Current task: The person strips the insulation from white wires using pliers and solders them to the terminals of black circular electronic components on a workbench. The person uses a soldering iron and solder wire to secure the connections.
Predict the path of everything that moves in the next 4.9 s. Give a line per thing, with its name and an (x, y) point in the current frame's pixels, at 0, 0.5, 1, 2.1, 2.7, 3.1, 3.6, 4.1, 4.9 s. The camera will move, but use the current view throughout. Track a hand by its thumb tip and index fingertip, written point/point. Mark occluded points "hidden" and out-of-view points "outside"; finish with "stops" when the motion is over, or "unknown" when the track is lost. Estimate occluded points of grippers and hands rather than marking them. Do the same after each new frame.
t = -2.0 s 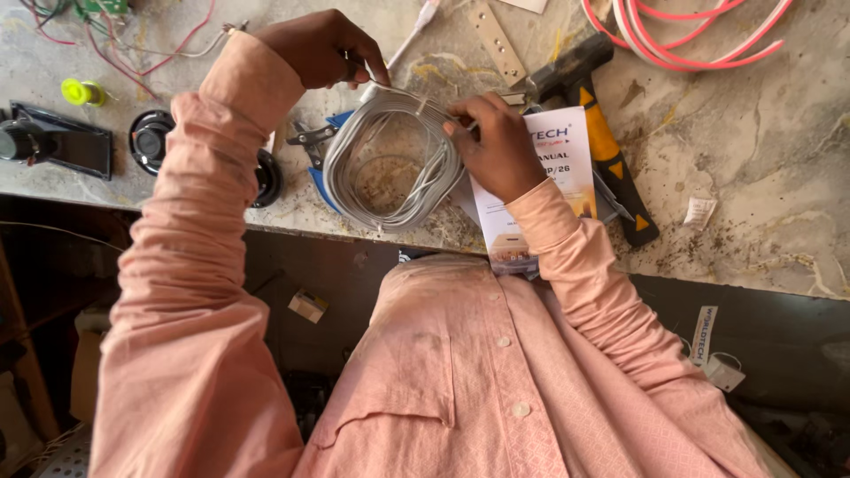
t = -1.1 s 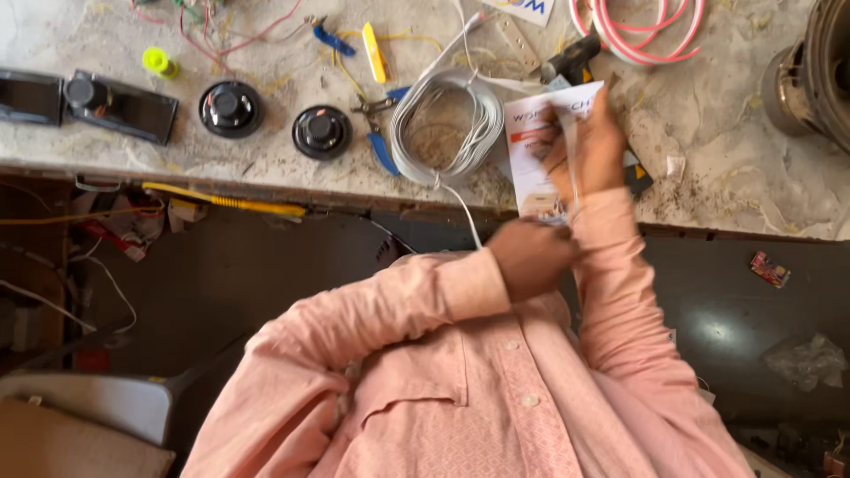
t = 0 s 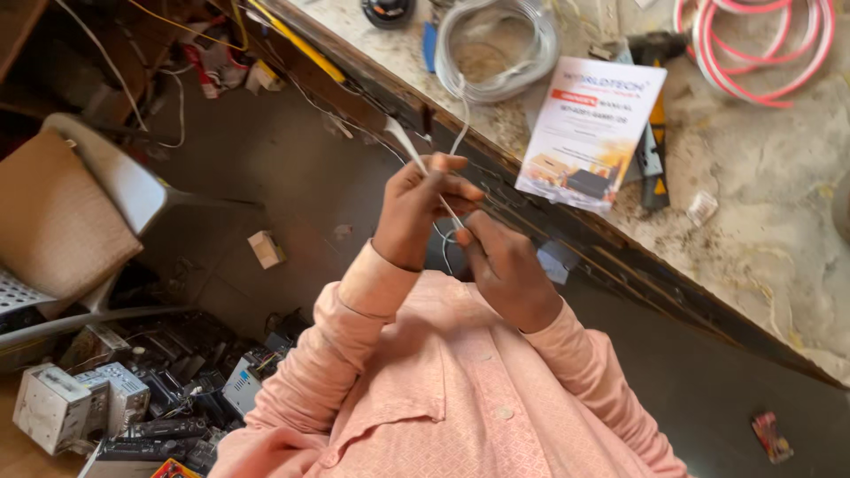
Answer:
white wire piece: (438, 193) (472, 261) (451, 257) (434, 239) (348, 192) (207, 147) (294, 94) (289, 109) (335, 96)
left hand: (438, 162)/(456, 163) (492, 227)/(521, 246) (465, 197)/(492, 204) (446, 169)/(469, 155) (312, 139)/(293, 101) (189, 91)/(159, 60) (251, 9)/outside (298, 62)/(285, 41) (331, 111)/(352, 126)
right hand: (459, 236)/(465, 229) (448, 285)/(452, 278) (427, 325)/(430, 329) (416, 319)/(422, 318) (394, 259)/(404, 246) (287, 118)/(280, 70) (312, 92)/(311, 93) (356, 73)/(318, 68) (356, 67)/(361, 70)

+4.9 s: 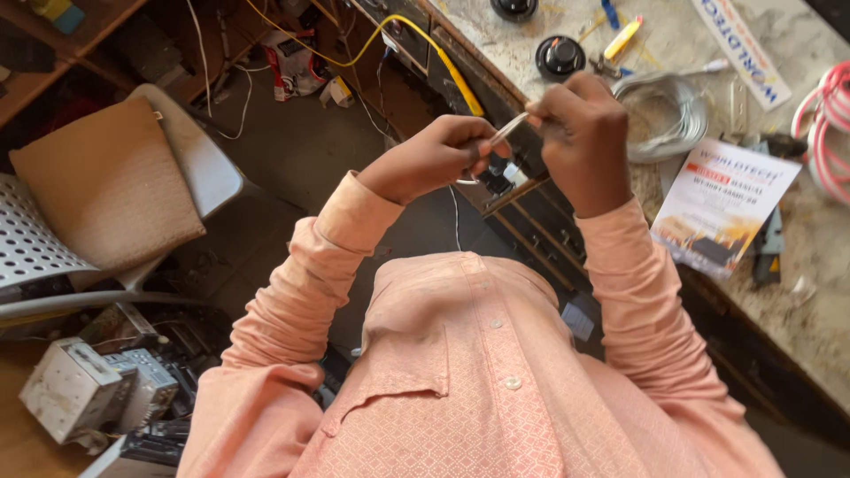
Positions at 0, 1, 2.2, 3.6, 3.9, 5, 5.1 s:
white wire piece: (507, 130) (651, 261) (593, 266) (601, 284) (607, 286) (589, 298) (589, 297)
left hand: (499, 143)/(506, 159) (626, 266)/(623, 285) (559, 204)/(558, 210) (624, 328)/(613, 327) (607, 330)/(601, 315) (568, 336)/(588, 308) (565, 338)/(588, 309)
right hand: (538, 110)/(548, 114) (682, 280)/(694, 279) (652, 350)/(660, 349) (632, 365)/(640, 362) (619, 360)/(625, 358) (578, 344)/(564, 337) (575, 343)/(562, 340)

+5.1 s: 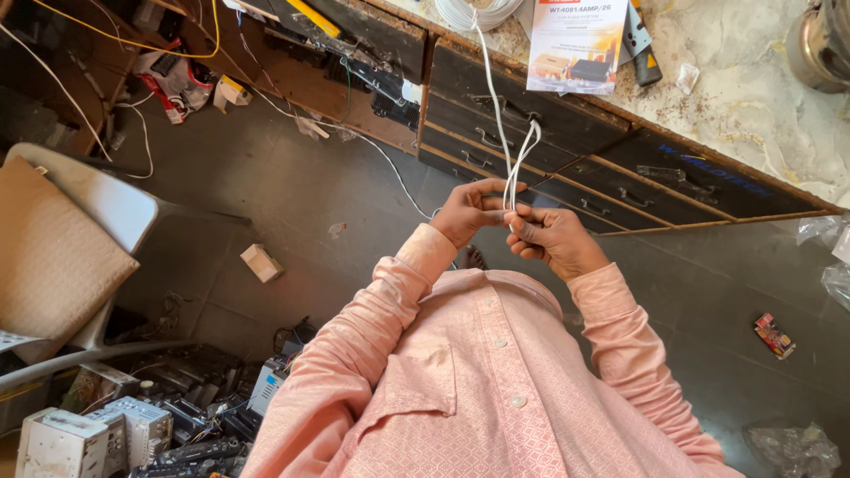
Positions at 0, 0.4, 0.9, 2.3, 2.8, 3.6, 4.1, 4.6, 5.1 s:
blue-handled pliers: outside outside outside outside outside (434, 96) (417, 110) (415, 82) (417, 62)
white wire piece: (515, 173) (506, 169) (479, 150) (413, 153) (396, 122) (396, 120) (384, 146) (388, 113) (392, 97)
left hand: (508, 219)/(520, 184) (504, 185)/(516, 167) (466, 133)/(492, 133) (401, 71)/(397, 49) (409, 113)/(406, 116) (418, 113)/(417, 111) (404, 114)/(390, 102) (399, 99)/(381, 82) (396, 89)/(388, 85)
right hand: (518, 220)/(510, 224) (500, 228)/(494, 238) (485, 232)/(495, 240) (445, 190)/(454, 191) (436, 2)/outside (483, 175)/(443, 180) (423, 143)/(418, 120) (410, 114)/(418, 108) (407, 85)/(410, 91)

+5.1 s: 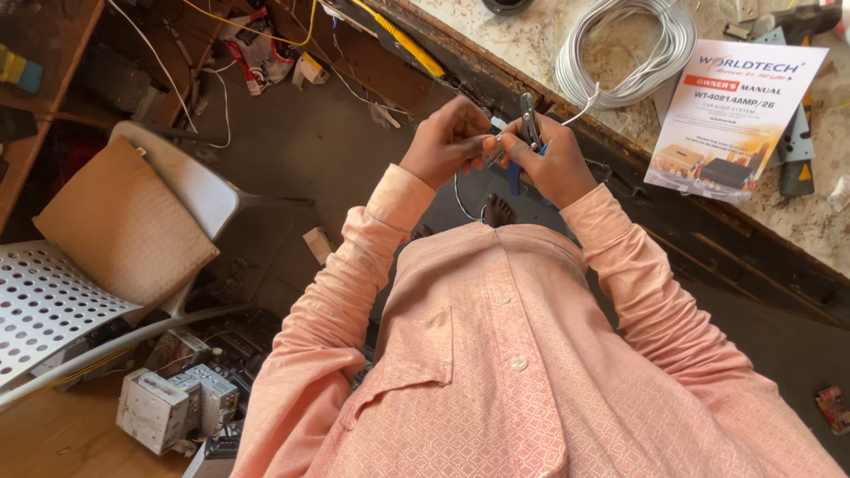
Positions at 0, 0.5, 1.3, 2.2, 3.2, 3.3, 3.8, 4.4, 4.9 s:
blue-handled pliers: (526, 135) (514, 139) (548, 113) (484, 139) (636, 225) (653, 220) (617, 138) (585, 138) (610, 96)
white wire piece: (486, 146) (482, 114) (493, 111) (426, 57) hidden hidden hidden hidden hidden
white wire piece: hidden hidden hidden (435, 80) outside outside stops
white wire piece: hidden hidden hidden (449, 75) hidden hidden outside stops
left hand: (492, 140)/(483, 132) (478, 109)/(474, 109) (490, 107)/(489, 104) outside outside (547, 73)/(527, 72) (573, 156)/(561, 161) (544, 120)/(529, 127) (535, 63)/(521, 68)
right hand: (506, 138)/(507, 142) (504, 152)/(506, 145) (505, 131)/(520, 100) (490, 145)/(469, 121) (616, 222)/(619, 217) (626, 207)/(630, 205) (592, 133)/(595, 135) (568, 136)/(578, 137) (581, 85)/(602, 59)

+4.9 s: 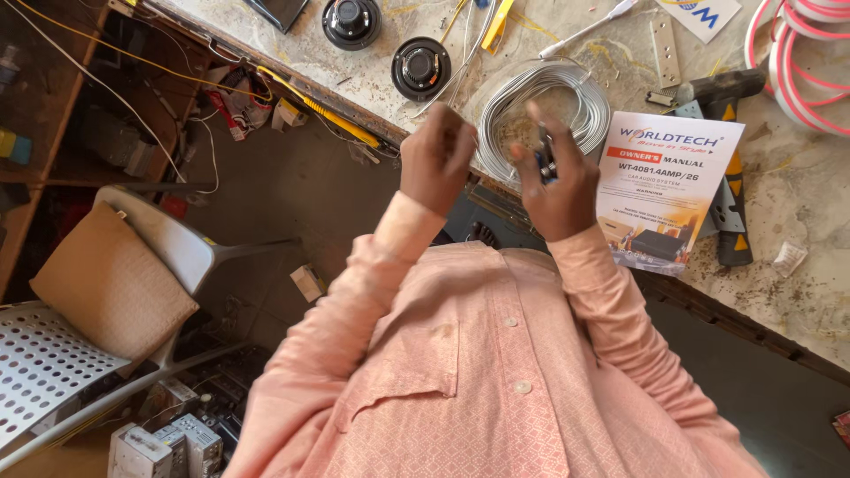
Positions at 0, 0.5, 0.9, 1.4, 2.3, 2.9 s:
blue-handled pliers: (546, 159) (548, 156) (498, 166) (460, 163) (479, 149) (463, 141)
white wire piece: (466, 33) (466, 33) (466, 33) (466, 33) (466, 33) (484, 15)
left hand: (468, 129)/(456, 135) (461, 161)/(451, 193) (473, 147)/(488, 152) (477, 63)/(499, 51) (473, 90)/(437, 86) (494, 21)/(503, 20)
right hand: (518, 149)/(537, 121) (531, 138)/(544, 142) (502, 147)/(514, 147) (458, 168)/(468, 161) (483, 142)/(489, 129) (475, 146)/(477, 141)

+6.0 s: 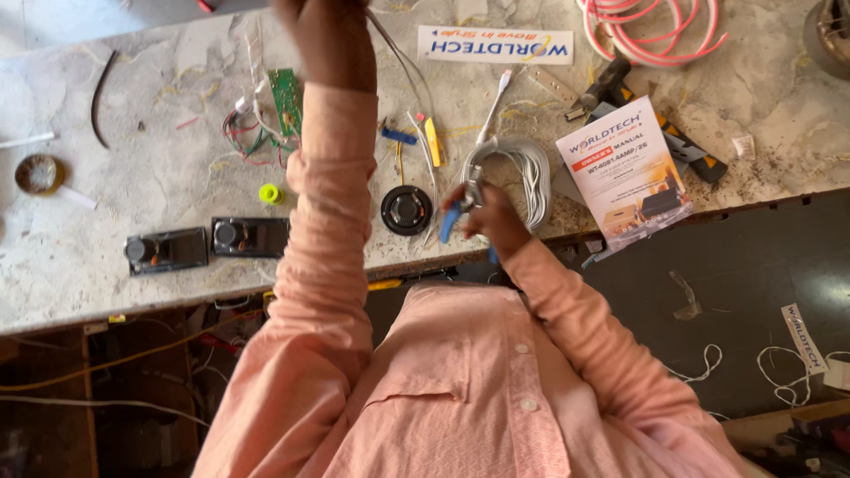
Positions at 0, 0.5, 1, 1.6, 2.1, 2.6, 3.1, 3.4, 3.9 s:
blue-handled pliers: (469, 203) (552, 236) (531, 264) (491, 290) (427, 282) (381, 289) (383, 284) (373, 285) (368, 286)
white wire piece: hidden hidden (459, 230) (365, 314) (329, 277) (278, 277) (276, 269) (230, 284) (224, 302)
right hand: (470, 217)/(455, 201) (530, 236)/(522, 243) (513, 269)/(510, 277) (484, 304)/(479, 285) (417, 305)/(408, 274) (363, 307)/(365, 280) (360, 306)/(373, 279) (355, 315)/(355, 278) (351, 297)/(365, 285)

